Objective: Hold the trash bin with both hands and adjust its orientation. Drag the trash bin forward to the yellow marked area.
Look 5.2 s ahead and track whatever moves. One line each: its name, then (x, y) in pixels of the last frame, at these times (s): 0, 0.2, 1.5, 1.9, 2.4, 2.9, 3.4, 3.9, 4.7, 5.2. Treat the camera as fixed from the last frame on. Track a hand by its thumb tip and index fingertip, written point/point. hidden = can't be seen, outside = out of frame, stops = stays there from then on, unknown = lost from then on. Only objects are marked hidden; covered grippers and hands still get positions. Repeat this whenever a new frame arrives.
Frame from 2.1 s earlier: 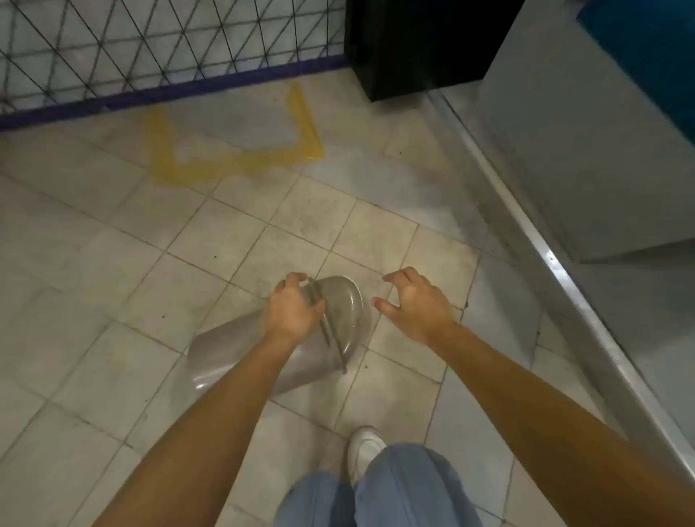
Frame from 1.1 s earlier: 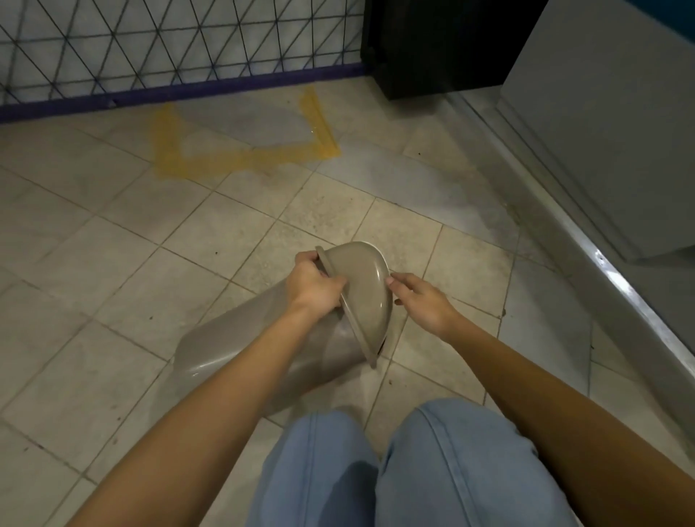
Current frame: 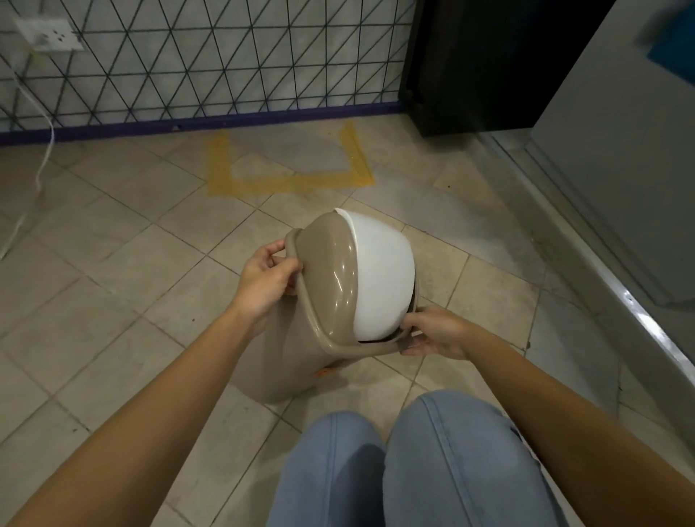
beige trash bin with white swing lid: (329, 304) (334, 296) (326, 289) (326, 282) (322, 254) (319, 217) (313, 183) (297, 156) (293, 140) (287, 121)
left hand: (299, 263)/(290, 241) (282, 264)/(276, 246) (290, 319)/(252, 270) (317, 348)/(259, 264) (314, 304)/(258, 237) (313, 260)/(261, 200) (306, 226)/(259, 170) (292, 194)/(246, 147) (285, 163)/(250, 139) (277, 142)/(243, 124)
right hand: (398, 328)/(393, 324) (396, 315)/(392, 311) (366, 346)/(386, 243) (362, 334)/(389, 236) (350, 300)/(379, 212) (346, 258)/(373, 178) (337, 224)/(363, 148) (320, 194)/(344, 124) (317, 169)/(336, 136) (308, 149)/(328, 118)

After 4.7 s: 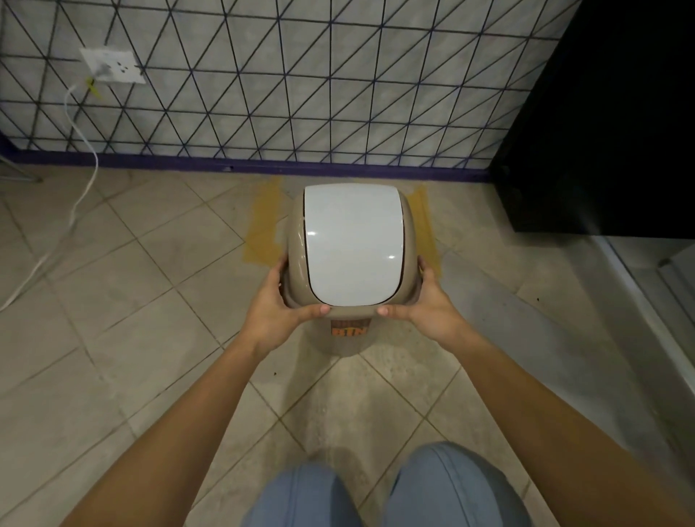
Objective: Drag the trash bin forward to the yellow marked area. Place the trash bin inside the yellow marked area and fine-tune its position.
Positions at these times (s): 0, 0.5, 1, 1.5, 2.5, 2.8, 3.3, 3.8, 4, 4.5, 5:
beige trash bin with white swing lid: (351, 263) (347, 227) (343, 199) (343, 182) (347, 145) (348, 133) (348, 115) stops
left hand: (331, 310)/(293, 250) (328, 265)/(290, 219) (321, 229)/(294, 191) (318, 207)/(295, 170) (334, 170)/(303, 128) (334, 158)/(304, 117) (334, 138)/(310, 97) (334, 132)/(311, 94) (317, 133)/(310, 99) (317, 136)/(308, 113) (335, 136)/(316, 93)
right hand: (375, 313)/(410, 254) (368, 272)/(403, 222) (360, 238)/(399, 197) (361, 215)/(393, 177) (362, 180)/(395, 136) (361, 167)/(392, 122) (361, 147)/(392, 108) (362, 142)/(392, 104) (369, 137)/(392, 103) (374, 138)/(389, 112) (370, 142)/(393, 101)

